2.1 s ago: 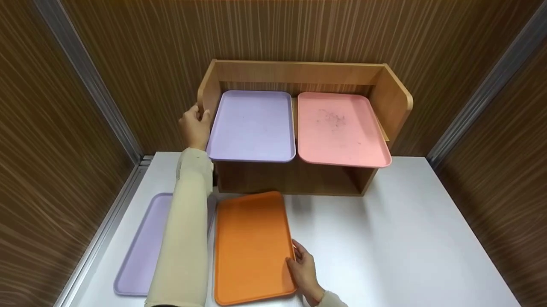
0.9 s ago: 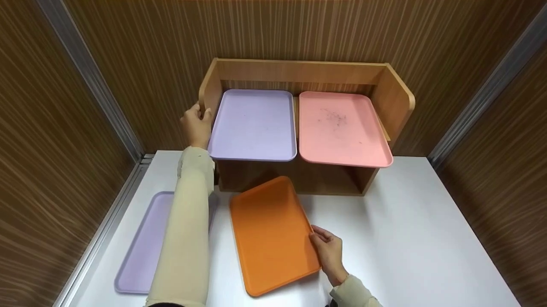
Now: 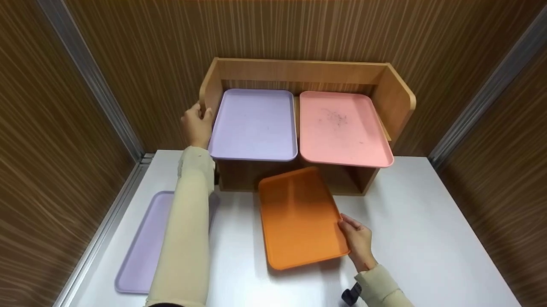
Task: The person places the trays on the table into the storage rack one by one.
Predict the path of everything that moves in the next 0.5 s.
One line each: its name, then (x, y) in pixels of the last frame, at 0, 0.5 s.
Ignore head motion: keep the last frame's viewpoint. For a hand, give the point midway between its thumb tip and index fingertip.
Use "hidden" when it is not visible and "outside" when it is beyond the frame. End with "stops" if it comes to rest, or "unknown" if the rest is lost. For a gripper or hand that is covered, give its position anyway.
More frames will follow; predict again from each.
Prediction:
orange tray: (302, 217) (321, 200)
right hand: (344, 214) (361, 202)

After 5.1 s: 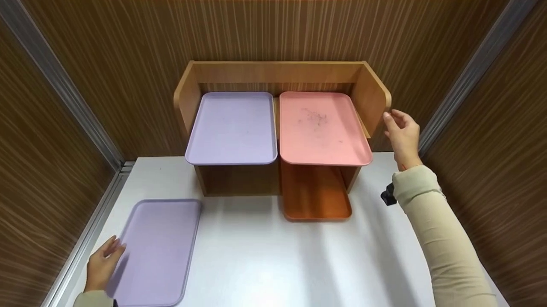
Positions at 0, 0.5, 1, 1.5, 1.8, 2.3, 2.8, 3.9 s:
lavender tray: (156, 250) (156, 250) (156, 250) (156, 250) (154, 250) (156, 248) (159, 244) (194, 244)
left hand: (125, 237) (115, 256) (111, 268) (110, 269) (110, 267) (111, 259) (116, 252) (151, 238)
right hand: (392, 110) (387, 101) (386, 99) (386, 100) stops

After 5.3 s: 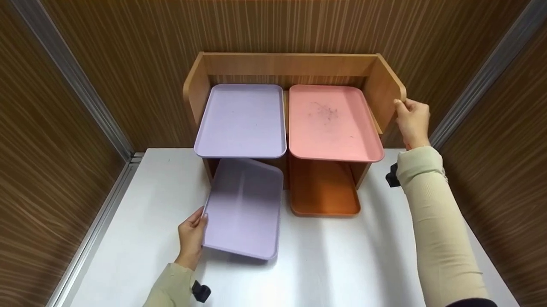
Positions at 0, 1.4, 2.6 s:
lavender tray: (244, 207) (251, 181) (250, 180)
left hand: (210, 209) (223, 184) (221, 187)

